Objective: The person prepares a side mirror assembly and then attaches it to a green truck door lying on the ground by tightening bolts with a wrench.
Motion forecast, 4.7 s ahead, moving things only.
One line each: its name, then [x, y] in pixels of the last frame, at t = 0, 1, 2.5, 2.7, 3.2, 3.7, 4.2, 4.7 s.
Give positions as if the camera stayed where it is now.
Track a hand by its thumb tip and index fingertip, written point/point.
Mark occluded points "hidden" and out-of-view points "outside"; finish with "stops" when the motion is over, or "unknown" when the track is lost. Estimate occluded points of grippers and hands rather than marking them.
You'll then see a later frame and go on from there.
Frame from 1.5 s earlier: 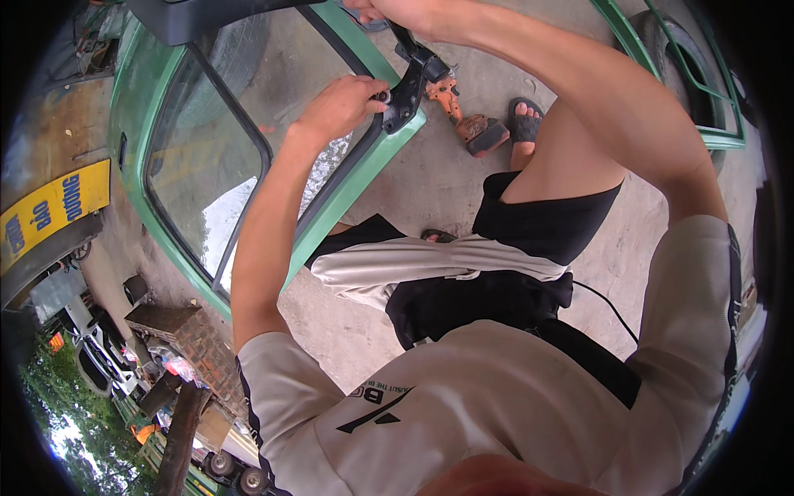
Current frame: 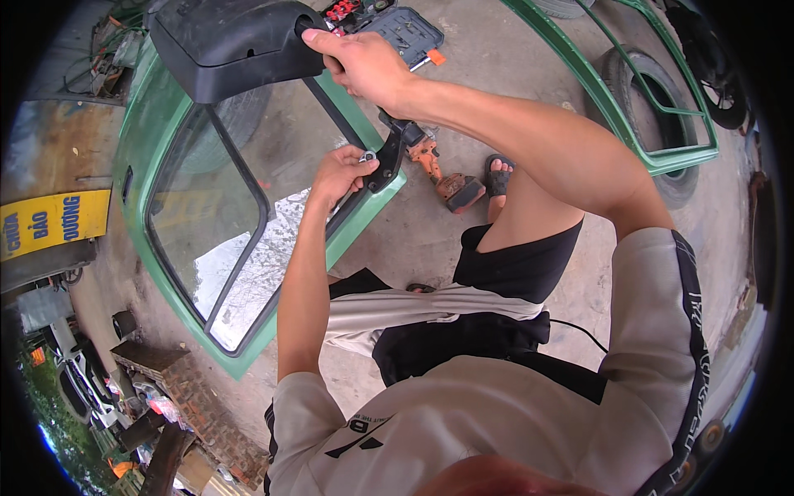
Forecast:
black side mirror assembly: [246, 47] [248, 49] [262, 34] [254, 35] [254, 39] [246, 41] [234, 40] [234, 32]
red-handled ratchet wrench: [360, 161] [372, 196] [366, 193] [343, 178] [374, 197] [379, 193] [353, 183] [371, 188]
left hand: [374, 156]/[366, 160] [375, 153]/[367, 164] [378, 156]/[370, 161] [378, 159]/[370, 158] [370, 154]/[368, 158] [370, 154]/[367, 161] [389, 156]/[383, 157] [393, 149]/[386, 151]
right hand: [309, 36]/[354, 72] [300, 37]/[316, 71] [308, 47]/[334, 80] [304, 43]/[331, 80] [302, 46]/[328, 80] [300, 45]/[327, 79] [325, 33]/[354, 62] [334, 28]/[362, 56]

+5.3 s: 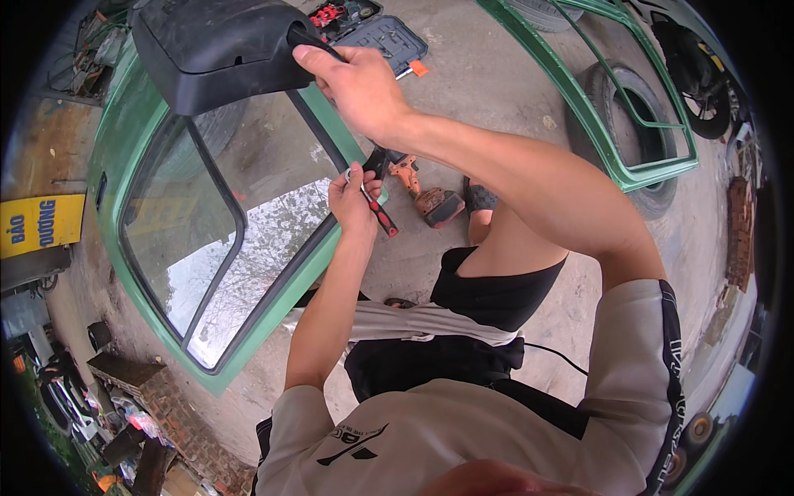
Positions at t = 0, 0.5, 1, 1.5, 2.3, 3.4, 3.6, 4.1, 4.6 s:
black side mirror assembly: [230, 50] [227, 29] [223, 19] [222, 23] [224, 27] [206, 41] stops
red-handled ratchet wrench: [371, 202] [341, 211] [318, 200] [353, 204] [332, 205] [325, 190] [340, 193] [364, 181] [334, 187]
left hand: [357, 162]/[354, 173] [343, 167]/[343, 171] [348, 171]/[340, 170] [336, 163]/[340, 166] [345, 182]/[340, 180] [351, 179]/[347, 185] [357, 175]/[357, 177] [367, 167]/[366, 171] [357, 171]/[355, 173]
right hand: [301, 54]/[327, 89] [295, 60]/[312, 84] [292, 59]/[309, 86] [289, 66]/[305, 86] [289, 70]/[305, 85] [297, 69]/[316, 89] [307, 63]/[327, 90] [317, 53]/[341, 72] [311, 55]/[327, 80]

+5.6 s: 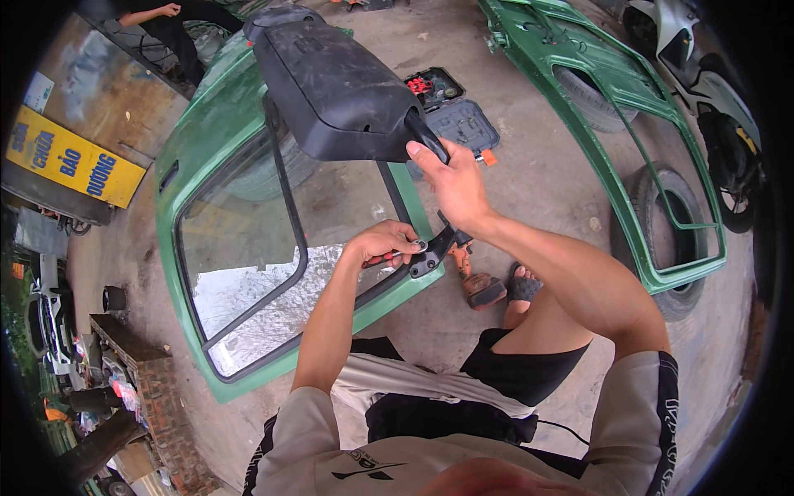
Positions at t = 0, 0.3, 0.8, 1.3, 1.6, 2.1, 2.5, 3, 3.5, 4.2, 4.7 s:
black side mirror assembly: [341, 97] [346, 103] [349, 103] [350, 134] [349, 130] [348, 135] [338, 140] [453, 216] stops
red-handled ratchet wrench: [395, 253] [424, 277] [409, 275] [424, 276] [434, 273] [390, 275] [396, 261] [401, 258] [408, 251] [405, 240] [389, 247]
left hand: [420, 247]/[416, 247] [427, 249]/[423, 251] [425, 247]/[422, 249] [428, 243]/[426, 243] [414, 246]/[420, 244] [398, 243]/[395, 232] [415, 253]/[409, 248] [415, 253]/[412, 244] [416, 257]/[414, 237] [412, 250]/[423, 234] [403, 255]/[396, 240]
right hand: [412, 146]/[421, 168] [415, 147]/[428, 172] [408, 148]/[417, 164] [414, 142]/[416, 158] [413, 148]/[414, 153] [413, 151]/[419, 159] [418, 147]/[429, 166] [422, 139]/[429, 159] [420, 141]/[428, 160] [435, 134]/[448, 160] [425, 149]/[451, 185]

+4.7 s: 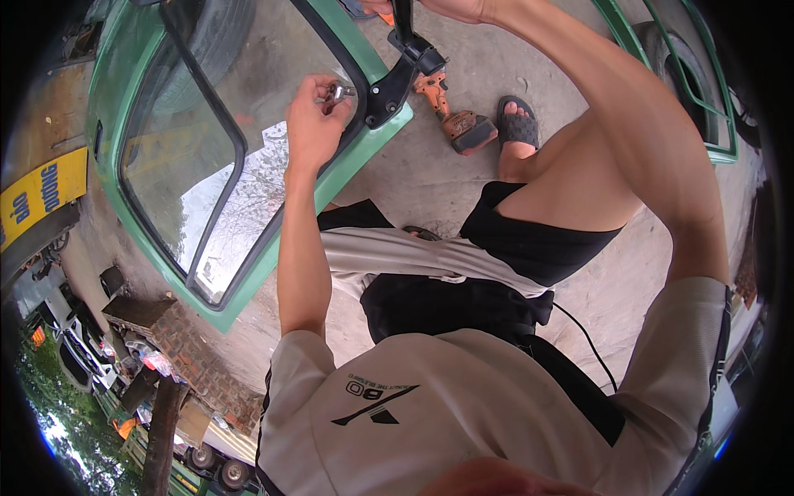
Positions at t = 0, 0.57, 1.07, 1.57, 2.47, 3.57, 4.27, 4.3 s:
black side mirror assembly: [404, 31] [394, 44] outside [421, 4] [410, 60] [402, 71] stops
red-handled ratchet wrench: [333, 98] [367, 119] [369, 122] [366, 122] [368, 118] [352, 99] [358, 86] [358, 86]
left hand: [354, 103]/[341, 88] [394, 125]/[364, 99] [397, 125]/[367, 104] [395, 125]/[366, 103] [398, 121]/[368, 99] [373, 100]/[366, 79] [368, 100]/[371, 79] [367, 101]/[371, 80]
right hand: outside [336, 14]/[371, 26] [389, 47]/[390, 45] [394, 45]/[385, 47] [392, 40]/[386, 37] stops

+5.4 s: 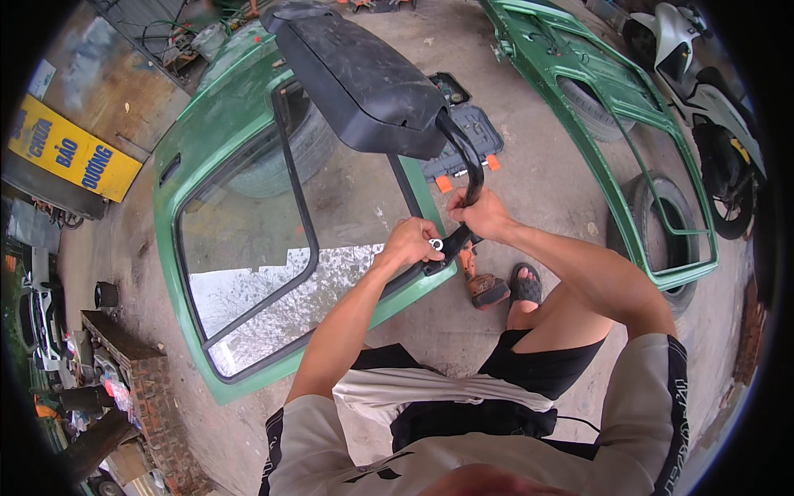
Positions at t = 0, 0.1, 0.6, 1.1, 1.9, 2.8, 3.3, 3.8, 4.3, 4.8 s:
black side mirror assembly: [370, 89] [356, 89] [357, 81] [376, 102] [392, 144] [376, 93] stops
red-handled ratchet wrench: [432, 244] [429, 245] [419, 254] [414, 270] [420, 259] [445, 273] [427, 271] [444, 271] [426, 273] [456, 264]
left hand: [438, 257]/[434, 244] [437, 255]/[433, 243] [447, 248]/[438, 240] [443, 247]/[430, 245] [445, 248]/[432, 248] [442, 236]/[438, 241] [442, 239]/[440, 235] [437, 237]/[439, 240] [446, 234]/[440, 237] [449, 233]/[443, 240]
right hand: [453, 215]/[452, 211] [451, 214]/[451, 211] [457, 214]/[458, 211] [454, 216]/[455, 203] [467, 242]/[471, 229] [448, 291]/[444, 290] [419, 299]/[428, 281] [459, 304]/[450, 292] [420, 308]/[417, 286] [470, 295]/[460, 286]

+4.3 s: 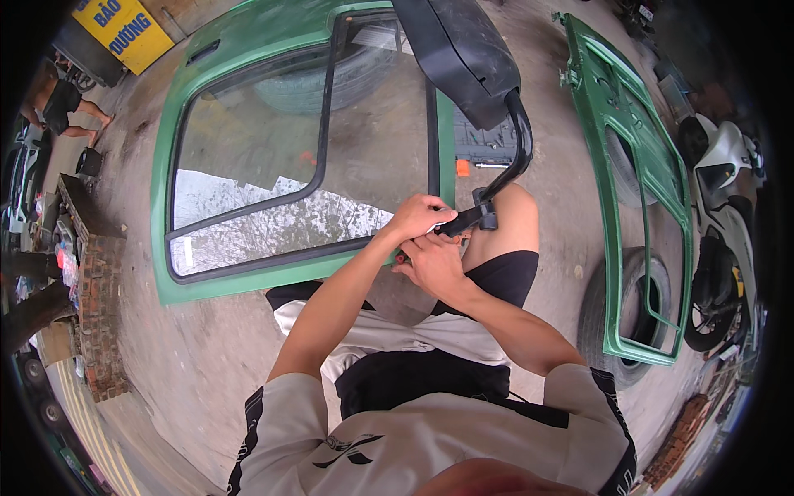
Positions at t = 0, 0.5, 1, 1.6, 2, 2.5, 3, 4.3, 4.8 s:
red-handled ratchet wrench: [419, 242] [451, 245] [447, 231] [438, 228] [415, 242] [409, 229] [410, 230] [425, 217] [413, 226]
right hand: [401, 274]/[407, 251] [453, 280]/[447, 268] [427, 279]/[449, 269] [420, 272]/[442, 265] [419, 245]/[425, 235] [412, 227]/[399, 225] [405, 227]/[389, 227] [405, 210]/[389, 212] [406, 231]/[391, 235]

